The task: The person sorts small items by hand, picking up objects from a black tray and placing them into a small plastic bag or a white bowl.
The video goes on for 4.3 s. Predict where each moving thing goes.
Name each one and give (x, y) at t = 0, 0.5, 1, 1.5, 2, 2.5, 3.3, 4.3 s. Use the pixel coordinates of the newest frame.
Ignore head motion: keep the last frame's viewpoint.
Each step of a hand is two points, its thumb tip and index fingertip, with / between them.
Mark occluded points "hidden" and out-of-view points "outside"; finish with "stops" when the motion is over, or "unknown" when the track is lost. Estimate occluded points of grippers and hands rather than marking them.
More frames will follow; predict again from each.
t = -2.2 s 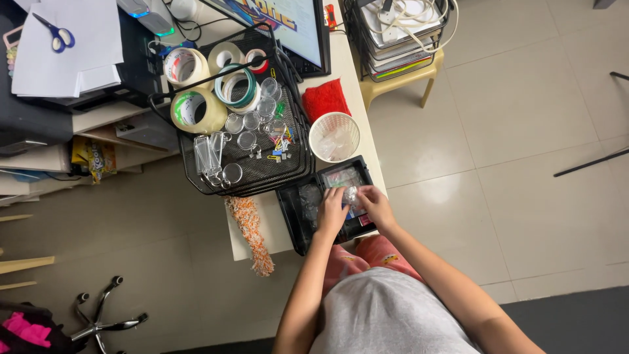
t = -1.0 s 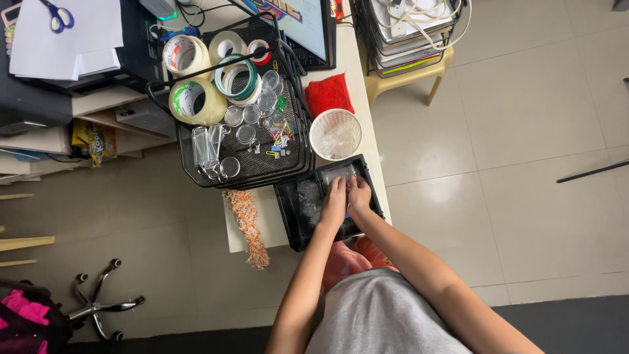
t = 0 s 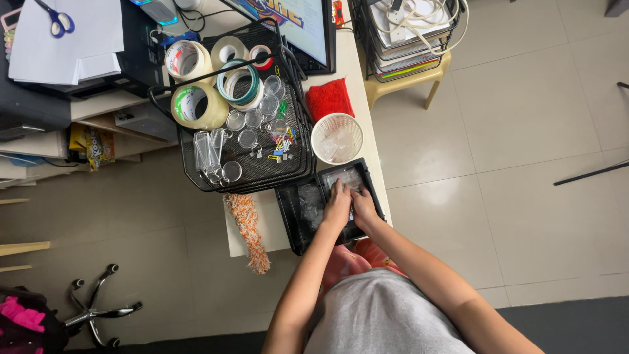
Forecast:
small clear bag of metal bits: (348, 183) (348, 182) (350, 198) stops
small clear zip bag: hidden hidden hidden hidden hidden (330, 156) (288, 191) (213, 235)
left hand: (344, 197)/(345, 183) (344, 197)/(343, 183) (344, 200)/(344, 182) (337, 183)/(333, 168) (332, 187)/(327, 173) (333, 189)/(326, 170) (282, 196)/(282, 191) (225, 242)/(181, 225)
right hand: (353, 190)/(357, 182) (352, 192)/(355, 183) (350, 192)/(346, 183) (342, 160)/(326, 150) (335, 161)/(325, 142) (327, 159)/(324, 151) (294, 197)/(296, 187) (225, 222)/(230, 222)

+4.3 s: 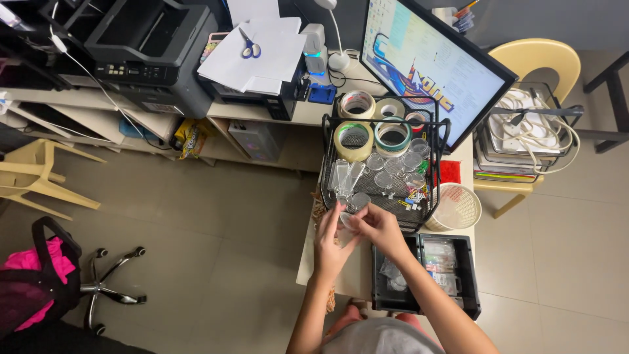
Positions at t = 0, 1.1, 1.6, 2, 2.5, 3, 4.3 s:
small clear zip bag: (347, 224) (335, 224) (343, 214) (349, 210) (353, 206) (353, 204) (367, 218)
round clear keychain: (360, 202) (358, 198) (364, 198) (357, 202) (355, 202) (354, 204) (367, 220)
left hand: (360, 233)/(338, 202) (346, 228)/(333, 203) (353, 223)/(339, 198) (359, 215)/(346, 188) (364, 210)/(347, 180) (363, 207)/(349, 178) (363, 211)/(363, 195)
right hand: (354, 218)/(357, 221) (361, 213)/(358, 196) (371, 197)/(372, 188) (363, 199)/(368, 197) (363, 196)/(365, 192) (363, 196)/(368, 190) (380, 227)/(377, 216)

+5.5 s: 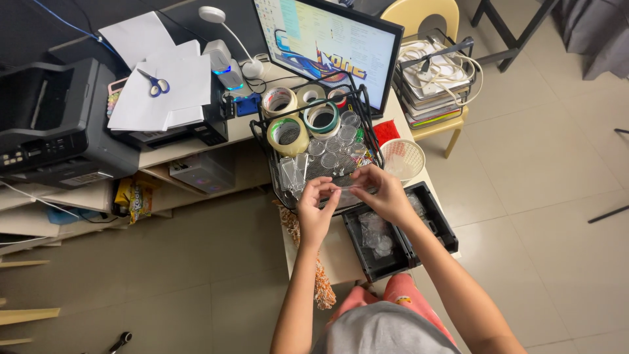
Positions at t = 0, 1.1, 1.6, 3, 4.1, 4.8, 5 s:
small clear zip bag: (347, 196) (378, 227) (374, 233) (379, 226) stops
small clear zip bag: hidden hidden hidden (418, 142) (375, 184) (334, 187) (330, 191)
round clear keychain: (348, 199) (381, 232) hidden hidden hidden hidden hidden
left hand: (338, 191)/(331, 180) (369, 220)/(365, 209) (371, 233)/(370, 222) (413, 161)/(411, 159) (375, 189)/(368, 187) (355, 196)/(327, 170) (348, 195)/(325, 174)
right hand: (353, 192)/(355, 178) (382, 219)/(383, 206) (376, 229)/(373, 220) (436, 134)/(428, 120) (387, 186)/(383, 180) (341, 185)/(341, 186) (339, 187)/(338, 188)

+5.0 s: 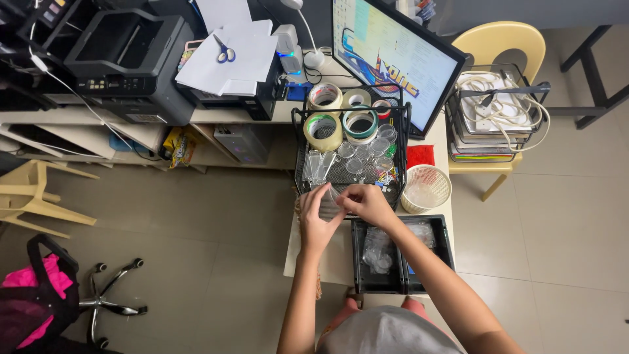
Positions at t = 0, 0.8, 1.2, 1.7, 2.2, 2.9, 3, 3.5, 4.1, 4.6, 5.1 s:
small clear zip bag: (330, 201) (329, 195) (331, 193) (329, 185) (342, 177) (347, 174) (346, 173) (351, 178) (356, 199) (361, 224) (370, 247)
round clear keychain: (354, 165) (354, 165) (349, 165) (344, 167) (343, 174) (346, 176) (345, 177) (352, 185) (358, 203) (363, 228) (371, 255)
left hand: (345, 209)/(328, 183) (344, 201)/(327, 179) (346, 198)/(330, 177) (343, 189)/(325, 170) (355, 184)/(337, 162) (359, 179)/(346, 158) (358, 179)/(344, 158) (349, 176)/(341, 158) (351, 195)/(351, 193) (352, 219)/(352, 220) (363, 246)/(364, 238)
right hand: (341, 199)/(341, 200) (357, 172)/(358, 167) (350, 175)/(348, 161) (351, 160)/(350, 153) (348, 169)/(347, 164) (351, 170)/(352, 164) (353, 170)/(353, 164) (357, 173)/(359, 168) (359, 193)/(359, 181) (366, 221)/(368, 208) (378, 244)/(382, 235)

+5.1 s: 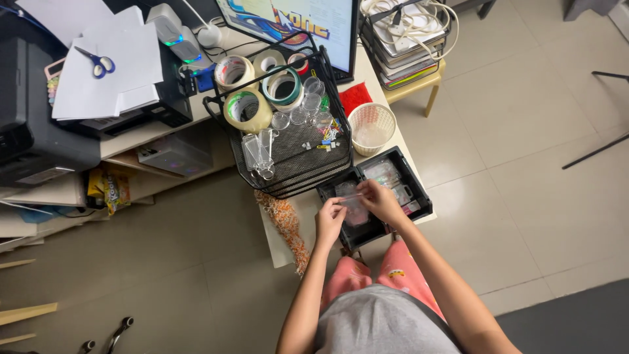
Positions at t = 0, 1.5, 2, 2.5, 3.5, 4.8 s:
small clear zip bag: hidden (377, 126) (385, 129) (385, 126) (342, 140) (293, 163)
left hand: (346, 208)/(344, 201) (382, 144)/(361, 138) (384, 142)/(380, 139) (376, 143)/(374, 141) (355, 145)/(334, 126) (308, 162)/(287, 147)
right hand: (360, 200)/(359, 189) (385, 115)/(385, 115) (400, 113)/(393, 113) (402, 122)/(401, 110) (346, 140)/(348, 140) (307, 150)/(308, 151)

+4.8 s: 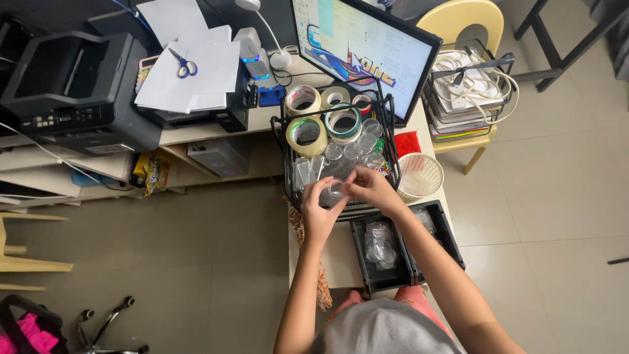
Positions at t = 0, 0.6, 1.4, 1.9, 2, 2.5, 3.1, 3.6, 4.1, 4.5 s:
small clear zip bag: (332, 194) (328, 197) (328, 196) (334, 198) (333, 198) (336, 188) (347, 209) (366, 221) (383, 238) (386, 234)
round clear keychain: (352, 150) (353, 152) (333, 186) (335, 195) (334, 195) (338, 193) (348, 212) (367, 225) (384, 244) (386, 239)
left hand: (347, 196)/(332, 178) (345, 199)/(328, 178) (342, 197)/(324, 176) (349, 197)/(332, 176) (347, 196)/(333, 174) (342, 193)/(327, 171) (342, 201)/(341, 198) (359, 216)/(359, 216) (374, 233)/(374, 234) (382, 229)/(378, 217)
right hand: (348, 184)/(348, 185) (351, 164)/(351, 155) (338, 189)/(332, 177) (337, 187)/(338, 180) (336, 187)/(337, 180) (345, 187)/(348, 183) (351, 200)/(353, 188) (370, 219)/(372, 206) (388, 235)/(390, 232) (403, 215)/(400, 209)

